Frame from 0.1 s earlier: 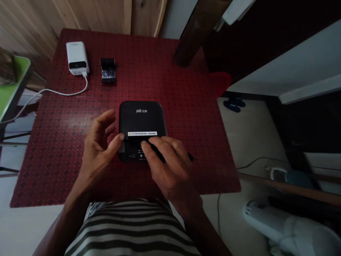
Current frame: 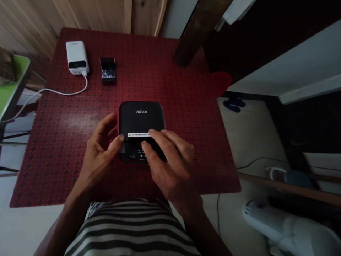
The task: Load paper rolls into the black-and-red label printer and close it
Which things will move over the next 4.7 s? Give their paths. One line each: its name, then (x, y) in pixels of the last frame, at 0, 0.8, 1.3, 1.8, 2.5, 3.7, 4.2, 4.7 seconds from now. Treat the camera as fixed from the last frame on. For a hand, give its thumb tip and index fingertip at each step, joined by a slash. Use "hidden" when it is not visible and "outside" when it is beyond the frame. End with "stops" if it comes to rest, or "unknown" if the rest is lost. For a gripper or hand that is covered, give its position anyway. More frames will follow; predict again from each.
black paper roll with white end: hidden hidden hidden hidden (140, 128) (195, 105) (177, 114) (176, 112)
left hand: (127, 133)/(118, 115) (124, 132)/(120, 119) (124, 142)/(120, 125) (125, 141)/(121, 125) unknown
right hand: (152, 148)/(140, 145) (148, 147)/(141, 141) (163, 149)/(164, 133) (162, 150)/(168, 131) (163, 139)/(154, 133) (185, 112)/(188, 104) (172, 118)/(174, 109) (176, 153)/(174, 143)

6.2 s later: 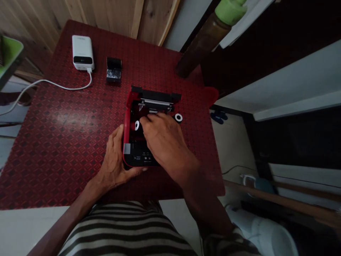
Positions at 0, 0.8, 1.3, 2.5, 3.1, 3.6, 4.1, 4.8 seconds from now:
black paper roll with white end: (141, 127) (148, 134) (146, 133) (145, 137) hidden hidden hidden hidden
left hand: (147, 165)/(127, 126) (146, 165)/(126, 126) (146, 166)/(127, 125) (134, 154)/(140, 155) (135, 160)/(142, 155) (144, 148)/(150, 146) (150, 147)/(153, 146) (156, 157)/(159, 150)
right hand: (149, 125)/(140, 128) (156, 137)/(141, 135) (153, 129)/(146, 137) (167, 113)/(160, 94) (163, 145)/(150, 135) (172, 135)/(152, 125) (174, 132)/(157, 123) (165, 145)/(148, 139)

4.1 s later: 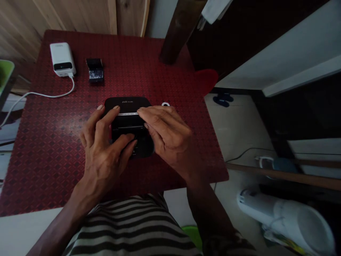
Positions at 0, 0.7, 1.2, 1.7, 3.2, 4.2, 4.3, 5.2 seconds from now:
black paper roll with white end: hidden hidden hidden hidden (128, 126) (184, 143) (175, 151) (161, 148)
left hand: (132, 141)/(135, 140) (137, 150)/(139, 142) (116, 128)/(110, 115) (109, 138)/(107, 122) (117, 152)/(107, 123) stops
right hand: (149, 122)/(130, 115) (147, 137)/(129, 133) (149, 139)/(132, 133) (165, 142)/(160, 128) (129, 123)/(122, 128) (178, 149)/(177, 137) (171, 156)/(169, 146) (172, 119)/(172, 108)

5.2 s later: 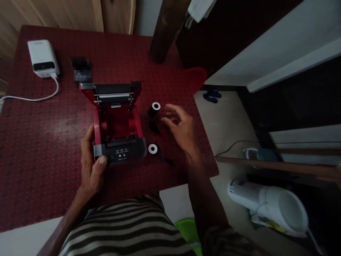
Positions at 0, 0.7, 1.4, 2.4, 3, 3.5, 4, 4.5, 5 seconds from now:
black paper roll with white end: (155, 109) (133, 127) (119, 128) (115, 131) hidden hidden hidden hidden hidden
right hand: (162, 119)/(162, 108) (144, 133)/(125, 122) (123, 122)/(114, 128) (126, 135)/(118, 142) (128, 142)/(120, 144) (127, 145)/(118, 138) (135, 152)/(140, 126) (128, 163)/(140, 130) (129, 160)/(139, 131)

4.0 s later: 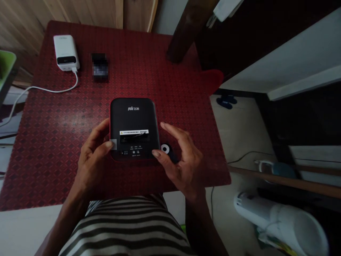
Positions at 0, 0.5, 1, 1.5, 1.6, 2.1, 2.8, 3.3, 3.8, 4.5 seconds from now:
black paper roll with white end: hidden hidden hidden (132, 126) (132, 126) (130, 125) (188, 100) (167, 107) stops
black paper roll with white end: (165, 149) (165, 149) (165, 149) (165, 149) (165, 149) (165, 149) (165, 149) (165, 149) (165, 150) (127, 126)
right hand: (150, 150)/(157, 124) (140, 160)/(155, 129) (141, 157)/(154, 130) (149, 149)/(151, 129) (152, 132)/(142, 125) (133, 121)/(126, 124) (177, 103)/(182, 97) (160, 111)/(163, 104) (168, 153)/(162, 142) (141, 127)/(126, 126)

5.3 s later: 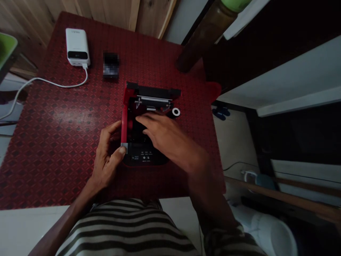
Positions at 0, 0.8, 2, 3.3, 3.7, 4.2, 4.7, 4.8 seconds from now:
left hand: (124, 145)/(122, 123) (116, 123)/(113, 103) (134, 135)/(124, 115) (127, 142)/(123, 123) stops
right hand: (148, 127)/(132, 129) (150, 135)/(148, 146) (155, 151)/(148, 153) (150, 160)/(160, 144) (149, 163)/(159, 144) (158, 124)/(148, 118) (140, 126)/(131, 127) (140, 125)/(132, 127)

